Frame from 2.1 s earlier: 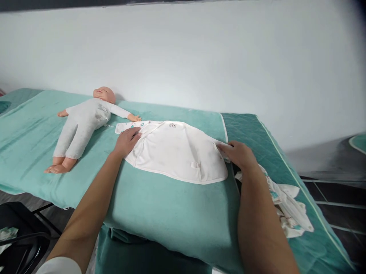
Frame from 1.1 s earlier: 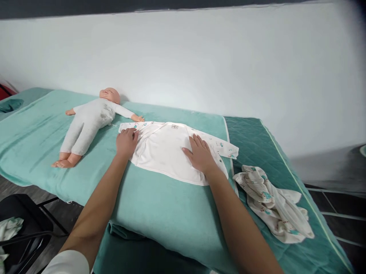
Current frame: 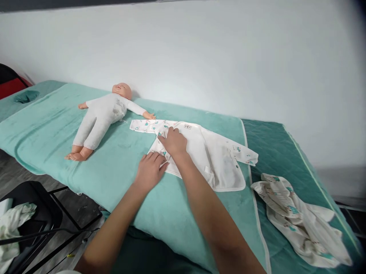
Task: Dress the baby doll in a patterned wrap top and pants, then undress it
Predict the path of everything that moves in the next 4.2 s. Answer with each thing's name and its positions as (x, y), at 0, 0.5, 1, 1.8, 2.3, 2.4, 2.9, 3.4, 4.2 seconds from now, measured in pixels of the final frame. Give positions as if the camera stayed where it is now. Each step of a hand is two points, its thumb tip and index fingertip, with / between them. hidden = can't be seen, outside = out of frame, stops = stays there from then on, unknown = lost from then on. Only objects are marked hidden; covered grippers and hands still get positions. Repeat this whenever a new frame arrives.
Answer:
baby doll with white cloth body: (107, 108) (107, 108) (107, 108) (107, 108) (107, 108) (107, 108) (107, 108) (107, 108) (113, 113)
left hand: (167, 164)/(165, 162) (167, 162)/(165, 157) (162, 159)/(163, 157) (151, 151)/(154, 149) (149, 157)/(153, 153) (148, 160)/(153, 155) (141, 179)/(148, 174) (73, 138)/(77, 132) (90, 110)/(100, 119)
right hand: (162, 134)/(169, 132) (183, 131)/(181, 131) (186, 132)/(184, 131) (157, 140)/(159, 129) (153, 156)/(159, 142) (153, 161)/(159, 146) (147, 198)/(154, 176) (118, 148)/(127, 133) (119, 93)/(133, 93)

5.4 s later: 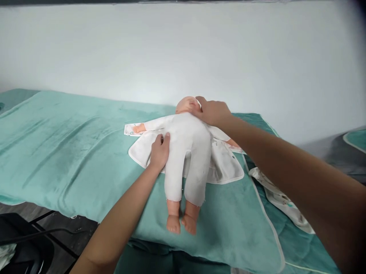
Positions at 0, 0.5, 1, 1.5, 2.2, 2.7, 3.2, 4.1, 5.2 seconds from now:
baby doll with white cloth body: (188, 139) (186, 139) (188, 142) (190, 142) (191, 143) (195, 144) (193, 143) (196, 139) (182, 140)
left hand: (168, 133)/(169, 141) (165, 132)/(166, 136) (156, 131)/(154, 131) (151, 129)/(152, 130) (149, 131)/(149, 127) (145, 128)/(144, 126) (153, 129)/(156, 128) (153, 128)/(152, 124) (176, 113)/(175, 117)
right hand: (189, 111)/(197, 103) (151, 131)/(154, 124) (156, 126)/(155, 121) (152, 130)/(157, 130) (153, 130)/(157, 130) (157, 132)/(163, 132) (156, 130)/(160, 126) (215, 126)/(217, 128) (199, 130)/(204, 122)

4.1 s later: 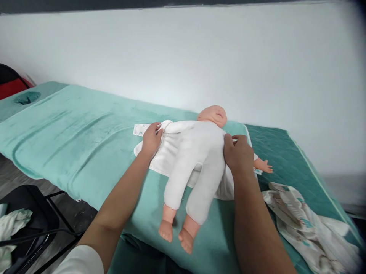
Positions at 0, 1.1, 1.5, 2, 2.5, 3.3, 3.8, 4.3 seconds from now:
baby doll with white cloth body: (204, 148) (188, 146) (187, 147) (187, 147) (186, 145) (187, 145) (180, 144) (178, 144)
white patterned wrap top: (189, 158) (199, 159) (202, 159) (194, 155) (196, 155) (190, 150) (195, 155) (202, 152)
left hand: (161, 130)/(161, 125) (186, 119)/(184, 122) (187, 137)/(185, 139) (160, 162)/(164, 159) (174, 163)/(176, 157) (235, 147)/(236, 143) (226, 139)/(231, 135) (219, 145)/(220, 145)
right hand: (227, 137)/(229, 139) (208, 139)/(216, 131) (208, 139)/(216, 131) (209, 139)/(218, 131) (207, 139)/(219, 131) (238, 155)/(235, 160) (233, 149)/(230, 150) (286, 139)/(259, 140)

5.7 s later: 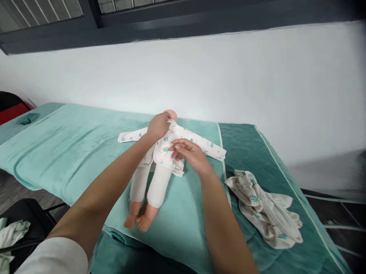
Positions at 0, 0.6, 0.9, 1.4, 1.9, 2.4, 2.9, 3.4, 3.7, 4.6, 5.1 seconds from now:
white patterned wrap top: (168, 145) (148, 146) (143, 147) (139, 151) (138, 154) (137, 154) (138, 153) (138, 152) (142, 153) (148, 151) (147, 154)
left hand: (168, 124)/(171, 120) (135, 167)/(138, 161) (137, 172)/(140, 167) (134, 166)/(135, 167) (135, 166)/(140, 161) (138, 167)/(143, 162) (144, 161)/(150, 157) (146, 163)/(150, 158) (138, 151)/(140, 156) (123, 149)/(121, 146) (121, 153)/(114, 148)
right hand: (175, 146)/(172, 145) (174, 145)/(177, 153) (179, 160)/(180, 162) (180, 174)/(184, 174) (178, 177)/(176, 166) (179, 177)/(176, 172) (177, 173)/(175, 158) (177, 171)/(177, 158) (180, 171)/(177, 163) (201, 158)/(198, 155) (210, 173)/(207, 174)

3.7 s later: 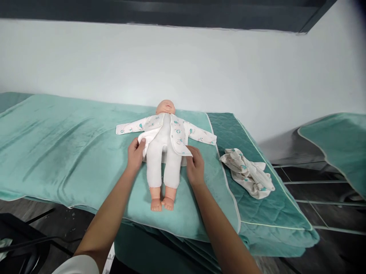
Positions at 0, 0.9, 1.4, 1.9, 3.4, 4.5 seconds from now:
white patterned wrap top: (168, 135) (168, 134) (169, 136) (139, 134) stops
white patterned baby pants: (248, 173) (248, 173) (248, 173) (247, 168) (215, 186) (160, 180)
left hand: (145, 140)/(146, 145) (127, 140)/(123, 137) (124, 145)/(116, 139) (144, 158)/(150, 155) (171, 176)/(174, 165) (161, 138)/(164, 136)
right hand: (188, 154)/(183, 148) (204, 140)/(199, 139) (212, 152)/(209, 154) (231, 168)/(229, 164) (204, 165)/(207, 173) (169, 166)/(169, 167)

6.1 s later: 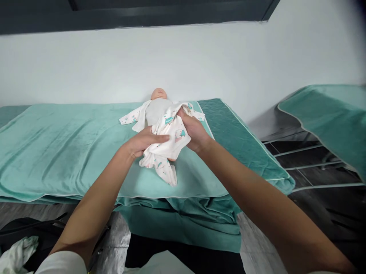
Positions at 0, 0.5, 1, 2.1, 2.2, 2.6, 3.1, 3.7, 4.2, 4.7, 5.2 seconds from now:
white patterned baby pants: (168, 143) (166, 147) (165, 148) (167, 165) (166, 165) (169, 163) (169, 150) (166, 148) (168, 147) (166, 146) (162, 148)
left hand: (169, 135)/(174, 130) (167, 127)/(172, 126) (178, 128)/(178, 130) (176, 155)/(176, 152) unknown
right hand: (177, 105)/(163, 111) (177, 123)/(163, 127) (169, 131)/(167, 128) (177, 155)/(173, 152) (177, 156)/(174, 152) (182, 153)/(182, 150) (184, 136)/(184, 135) (170, 134)/(169, 128) (167, 129)/(172, 130) (164, 132)/(163, 131) (160, 143)/(158, 141)

